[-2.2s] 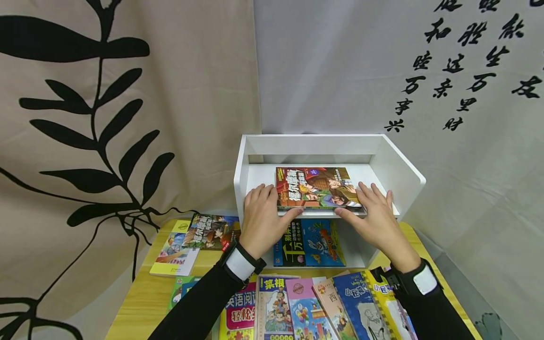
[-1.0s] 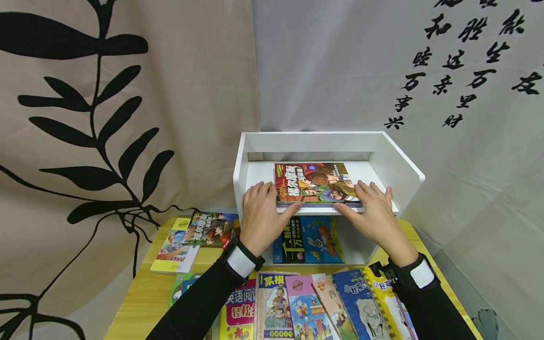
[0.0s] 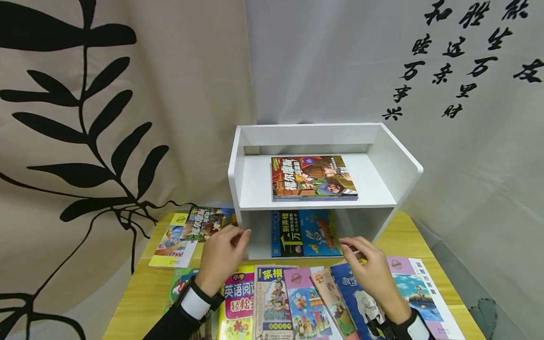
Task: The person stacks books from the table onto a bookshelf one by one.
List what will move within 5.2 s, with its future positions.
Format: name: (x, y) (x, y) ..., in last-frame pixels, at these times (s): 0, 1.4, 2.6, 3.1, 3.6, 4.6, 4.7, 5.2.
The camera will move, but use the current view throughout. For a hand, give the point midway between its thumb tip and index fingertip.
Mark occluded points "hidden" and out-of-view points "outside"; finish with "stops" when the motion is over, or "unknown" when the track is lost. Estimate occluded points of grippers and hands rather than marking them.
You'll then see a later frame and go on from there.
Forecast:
yellow English reading book: (238, 306) (238, 306) (242, 298) (238, 285) (244, 270) (288, 275) (287, 273) (294, 254)
left hand: (252, 236) (236, 265) (247, 262) (236, 243) (232, 231) (259, 248) (256, 246) (248, 242)
right hand: (343, 245) (262, 299) (265, 296) (268, 288) (273, 272) (327, 261) (334, 257) (338, 274)

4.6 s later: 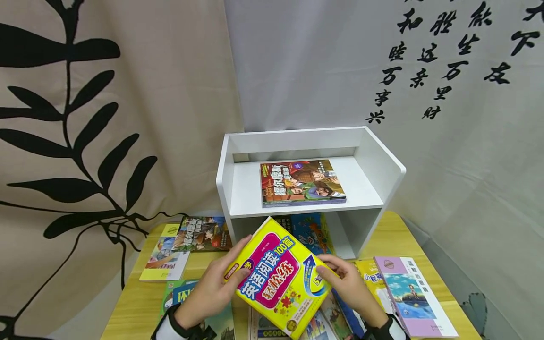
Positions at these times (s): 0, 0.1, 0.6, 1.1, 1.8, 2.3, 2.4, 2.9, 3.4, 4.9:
yellow English reading book: (277, 278) (276, 275) (283, 256) (287, 264) (296, 262) (300, 255) (301, 255) (302, 261) (300, 260) (299, 244)
left hand: (250, 253) (247, 251) (239, 248) (255, 268) (272, 269) (278, 265) (279, 264) (282, 272) (281, 273) (279, 262)
right hand: (319, 263) (325, 259) (330, 276) (326, 280) (329, 269) (330, 261) (330, 260) (329, 263) (325, 270) (324, 258)

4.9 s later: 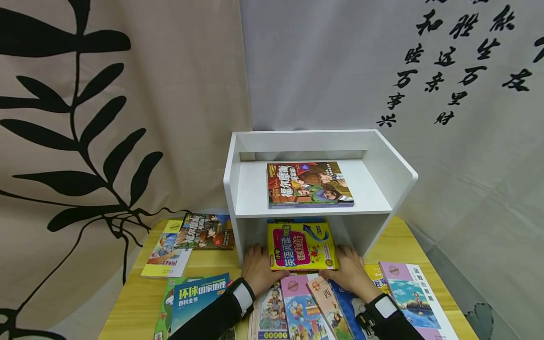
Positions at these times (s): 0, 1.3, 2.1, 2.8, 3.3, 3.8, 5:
green and brown comic-cover book: (206, 231) (206, 231) (206, 231) (206, 231) (206, 231) (206, 231) (194, 220)
left hand: (282, 263) (278, 261) (277, 260) (270, 272) (218, 251) (181, 236) (179, 209)
right hand: (328, 261) (328, 255) (328, 254) (333, 264) (330, 278) (326, 277) (324, 277)

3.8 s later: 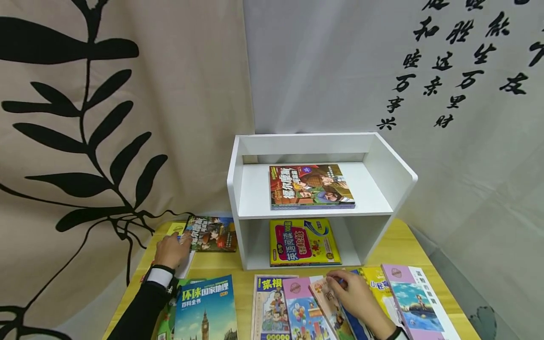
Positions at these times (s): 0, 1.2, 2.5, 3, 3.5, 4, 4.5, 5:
green and brown comic-cover book: (210, 234) (198, 222) (254, 259) (277, 266) (290, 264) (297, 265) (296, 249) (295, 233)
left hand: (184, 237) (183, 211) (239, 238) (262, 249) (268, 253) (270, 260) (262, 247) (260, 235)
right hand: (328, 279) (326, 278) (306, 265) (313, 283) (323, 266) (330, 261) (343, 246) (334, 256)

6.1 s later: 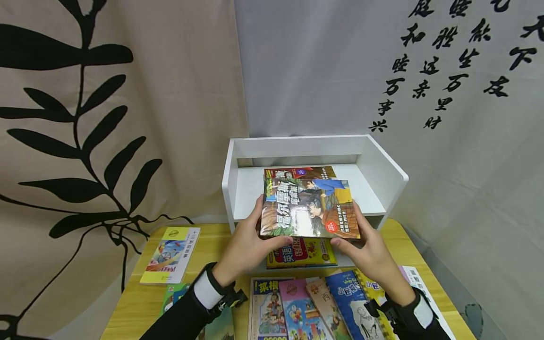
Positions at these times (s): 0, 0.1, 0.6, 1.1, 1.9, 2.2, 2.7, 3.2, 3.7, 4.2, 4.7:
green and brown comic-cover book: (309, 208) (308, 208) (308, 206) (308, 202) (305, 189) (305, 186) stops
left hand: (276, 214) (277, 213) (282, 214) (280, 214) (281, 203) (281, 201) (281, 199) (281, 199) (279, 198) (271, 248) (248, 275)
right hand: (347, 220) (347, 219) (344, 217) (341, 213) (338, 200) (337, 197) (336, 195) (336, 196) (350, 201) (336, 254) (359, 271)

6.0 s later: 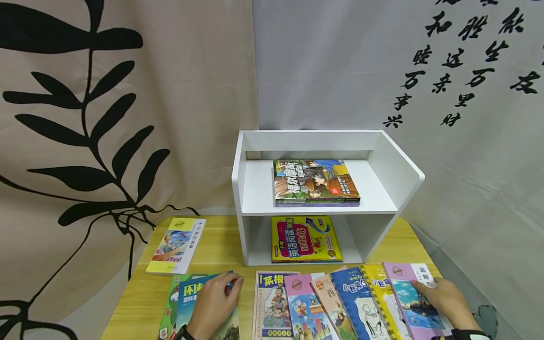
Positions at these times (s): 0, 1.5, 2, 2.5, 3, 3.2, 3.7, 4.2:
purple and white book with sea picture: hidden (317, 291) (304, 270) (296, 264) (302, 265) (305, 262) (309, 267) (309, 256)
left hand: (245, 281) (313, 278) (283, 253) (267, 244) (277, 258) (278, 261) (284, 265) (288, 259)

